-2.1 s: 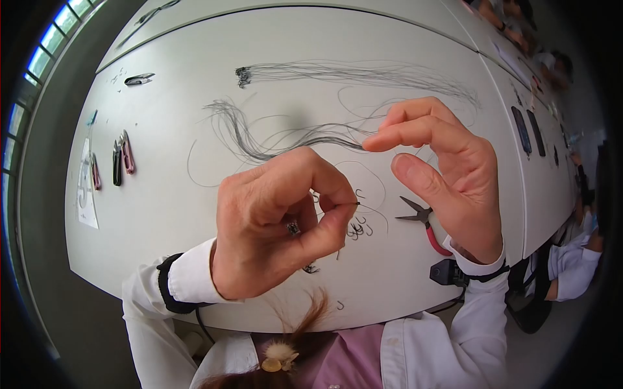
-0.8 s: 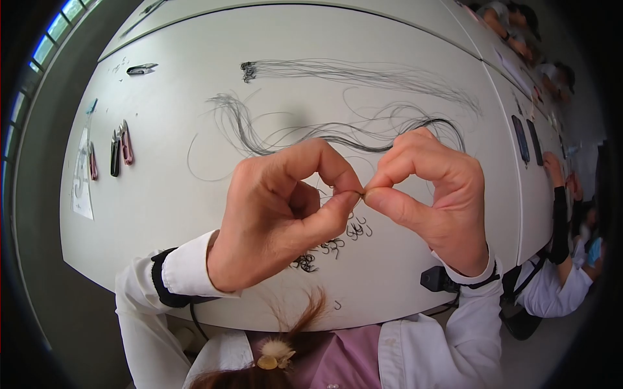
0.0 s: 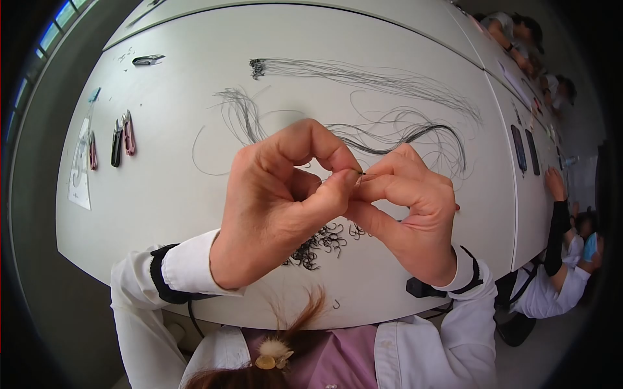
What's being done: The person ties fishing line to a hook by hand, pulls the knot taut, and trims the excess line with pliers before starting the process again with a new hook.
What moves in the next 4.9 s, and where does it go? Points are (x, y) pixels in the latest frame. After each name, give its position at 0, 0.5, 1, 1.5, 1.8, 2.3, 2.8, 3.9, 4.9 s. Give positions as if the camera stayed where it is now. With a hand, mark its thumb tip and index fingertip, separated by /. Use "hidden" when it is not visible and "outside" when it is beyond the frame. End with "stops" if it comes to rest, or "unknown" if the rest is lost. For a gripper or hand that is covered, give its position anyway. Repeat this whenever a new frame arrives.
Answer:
small black fishing hook: (359, 173) (358, 178) (366, 193) (365, 177) (376, 202) (382, 219) (385, 222) (374, 201) (378, 220)
thin strand of fishing line: (364, 178) (370, 182) (374, 194) (371, 181) (383, 192) (397, 207) (397, 219) (380, 202) (385, 206)
left hand: (353, 172)/(337, 173) (339, 187)/(335, 184) (340, 202)/(340, 202) (356, 176)/(336, 178) (358, 211)/(348, 207) (361, 225)/(360, 220) (361, 227)/(361, 225) (348, 209)/(348, 213) (357, 223)/(345, 223)
right hand: (339, 215)/(350, 191) (384, 206)/(379, 206) (398, 223)/(391, 188) (366, 212)/(368, 205) (397, 166)/(380, 174) (404, 196)/(411, 191) (379, 206)/(378, 200) (406, 223)/(399, 202) (389, 182)/(386, 174)

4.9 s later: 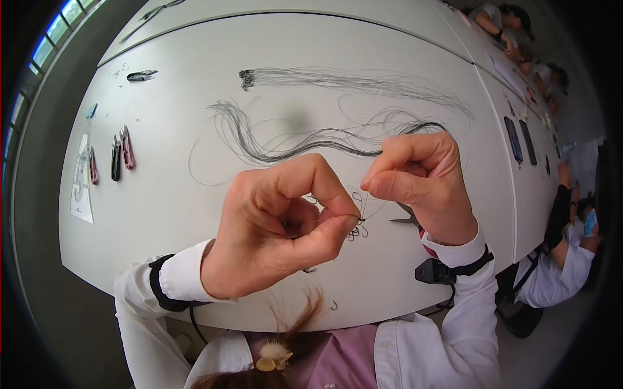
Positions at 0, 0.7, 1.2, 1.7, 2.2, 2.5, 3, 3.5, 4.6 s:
small black fishing hook: (359, 220) (355, 215) (354, 213) (358, 210) (351, 211) (354, 217) (362, 236) (359, 230) (351, 207)
thin strand of fishing line: (366, 206) (370, 215) (360, 212) (364, 209) (364, 212) (367, 219) (372, 233) (369, 237) (349, 219)
left hand: (339, 223)/(328, 224) (336, 225)/(331, 221) (334, 222)/(330, 221) (339, 222)/(334, 218) (335, 223)/(326, 220) (335, 228)/(329, 222) (338, 243)/(334, 241) (334, 236)/(333, 235) (328, 216)/(324, 218)
right hand: (368, 183)/(366, 175) (389, 213)/(394, 205) (369, 217)/(368, 206) (373, 211)/(375, 205) (388, 219)/(380, 205) (391, 222)/(386, 211) (382, 222)/(378, 216) (358, 230)/(358, 220) (385, 243)/(369, 212)

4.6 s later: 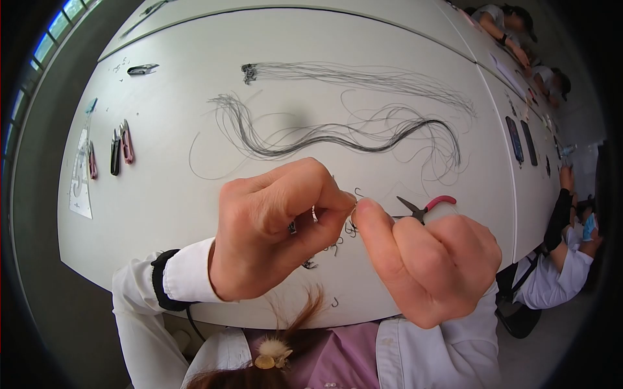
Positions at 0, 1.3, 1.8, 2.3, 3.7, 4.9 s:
small black fishing hook: (355, 202) (354, 202) (351, 196) (349, 196) (330, 171) (352, 204)
thin strand of fishing line: (353, 214) (365, 208) (358, 194) (368, 195) (336, 180) (351, 196)
left hand: (332, 211)/(328, 213) (340, 208)/(336, 203) (333, 199)/(329, 193) (329, 201)/(325, 196) (315, 172)/(309, 177) (333, 217)/(325, 214)
right hand: (389, 239)/(375, 207) (348, 207)/(347, 195) (368, 206)/(370, 197) (388, 192)/(390, 173) (355, 194)/(357, 199) (372, 212)/(373, 199)

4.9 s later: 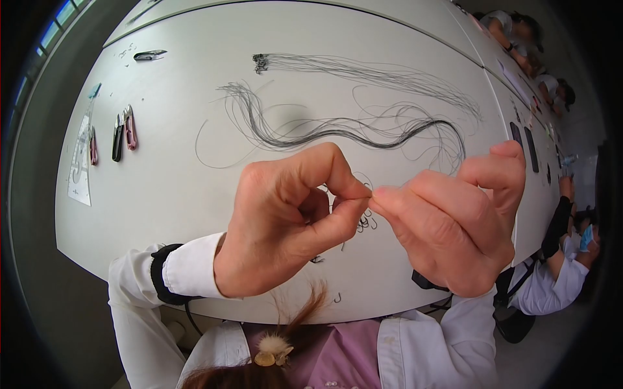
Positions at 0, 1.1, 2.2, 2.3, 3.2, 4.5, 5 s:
small black fishing hook: (370, 196) (359, 177) (370, 190) (368, 189) (362, 176) (346, 163) (344, 157)
thin strand of fishing line: (370, 188) (367, 184) (377, 198) (374, 195) (368, 182) (357, 163) (360, 157)
left hand: (350, 209)/(343, 205) (338, 186)/(336, 183) (340, 201)/(348, 196) (341, 198)/(345, 197) (350, 180)/(345, 172) (338, 166)/(335, 167) (333, 160)/(335, 160)
right hand: (389, 206)/(395, 191) (354, 215)/(361, 199) (375, 185)/(380, 177) (363, 189)/(368, 185) (383, 176)/(394, 176) (339, 214)/(333, 177) (342, 205)/(345, 181)

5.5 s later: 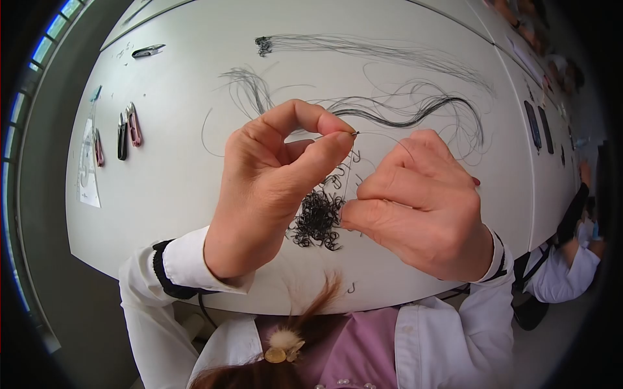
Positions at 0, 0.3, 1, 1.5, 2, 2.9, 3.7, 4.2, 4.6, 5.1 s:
small black fishing hook: (354, 133) (362, 147) (371, 168) (370, 171) (368, 167) (368, 169) (364, 167) (362, 148) (365, 150) (378, 171)
thin strand of fishing line: (350, 165) (390, 148) (377, 168) (376, 170) (374, 167) (372, 168) (370, 167) (375, 146) (374, 155) (377, 177)
left hand: (343, 141)/(340, 142) (343, 159)/(339, 153) (342, 182)/(344, 175) (343, 191)/(345, 181) (344, 185)/(342, 179) (344, 188)/(342, 179) (343, 182)/(340, 176) (339, 159)/(334, 153) (340, 160)/(337, 156) (344, 178)/(346, 177)
right hand: (360, 223)/(362, 212) (418, 213)/(434, 164) (392, 171)/(384, 159) (392, 172)/(383, 161) (392, 166)/(383, 161) (392, 169)/(383, 165) (395, 168)/(383, 161) (344, 199)/(355, 175) (378, 181)/(384, 173) (412, 198)/(395, 184)

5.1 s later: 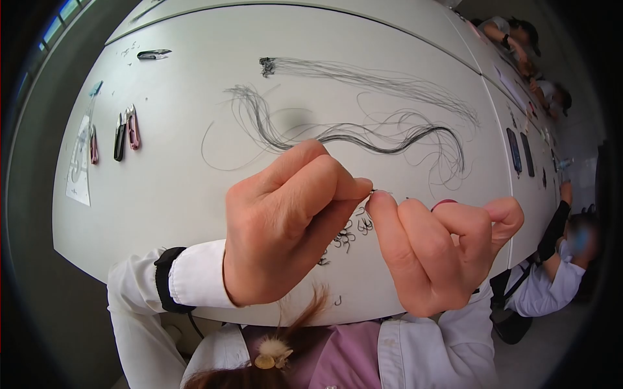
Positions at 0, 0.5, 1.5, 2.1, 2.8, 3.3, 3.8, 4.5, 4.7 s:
thin strand of fishing line: (371, 195) (385, 200) (383, 203) (376, 194) (376, 201) (376, 198) (375, 190) (366, 201) (366, 200)
left hand: (342, 196)/(346, 194) (349, 203)/(351, 202) (347, 204)/(349, 204) (335, 187)/(342, 188) (346, 199)/(346, 199) (347, 197)/(345, 198) (346, 195)/(345, 192) (354, 203)/(342, 206) (356, 204)/(343, 207)
right hand: (399, 214)/(387, 202) (399, 182)/(405, 177) (380, 194)/(385, 192) (377, 204)/(374, 198) (383, 185)/(395, 178) (386, 180)/(393, 175) (388, 176)/(396, 172) (377, 202)/(382, 177) (377, 204)/(384, 178)

